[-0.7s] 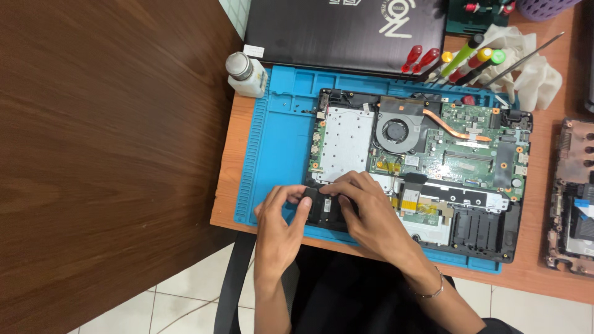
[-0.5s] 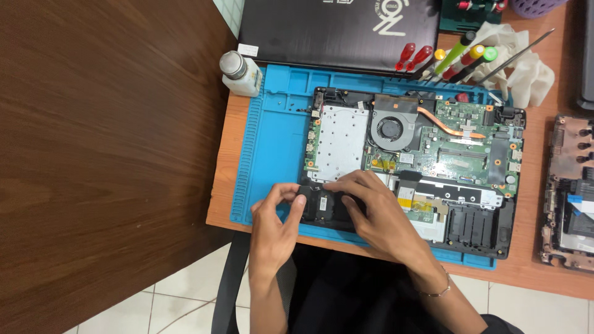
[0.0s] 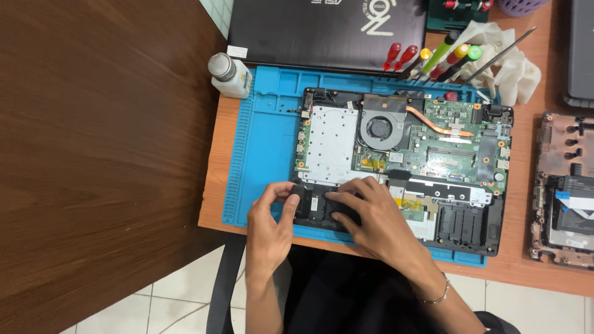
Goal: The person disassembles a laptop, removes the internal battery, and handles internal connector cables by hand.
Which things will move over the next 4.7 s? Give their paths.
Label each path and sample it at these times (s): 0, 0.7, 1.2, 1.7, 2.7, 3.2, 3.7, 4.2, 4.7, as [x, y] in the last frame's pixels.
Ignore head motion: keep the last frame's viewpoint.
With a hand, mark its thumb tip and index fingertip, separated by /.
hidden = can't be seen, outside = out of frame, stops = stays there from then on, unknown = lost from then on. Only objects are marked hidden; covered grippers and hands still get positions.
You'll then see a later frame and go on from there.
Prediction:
small black laptop speaker module with wire: [301, 201] [312, 193] [301, 180] [295, 172] [297, 163] [314, 184] [311, 174] [315, 174] [320, 172]
left hand: [299, 193]/[296, 189] [308, 187]/[306, 178] [296, 173]/[296, 165] [289, 168]/[288, 158] [287, 159]/[284, 148] [303, 179]/[302, 167] [300, 169]/[298, 157] [306, 171]/[304, 158] [314, 165]/[315, 155]
right hand: [336, 218]/[329, 196] [336, 217]/[331, 191] [335, 217]/[331, 192] [338, 207]/[338, 182] [348, 198]/[349, 177] [354, 202]/[353, 192] [365, 209]/[366, 202] [374, 208]/[377, 199] [387, 208]/[393, 194]

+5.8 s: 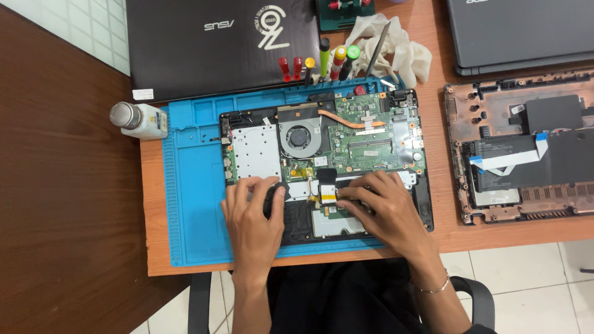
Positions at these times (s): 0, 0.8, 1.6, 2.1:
left hand: [284, 191]/[278, 181] [303, 213]/[297, 211] [312, 216]/[308, 211] [323, 204]/[318, 201]
right hand: [342, 207]/[344, 195] [341, 192]/[343, 185] stops

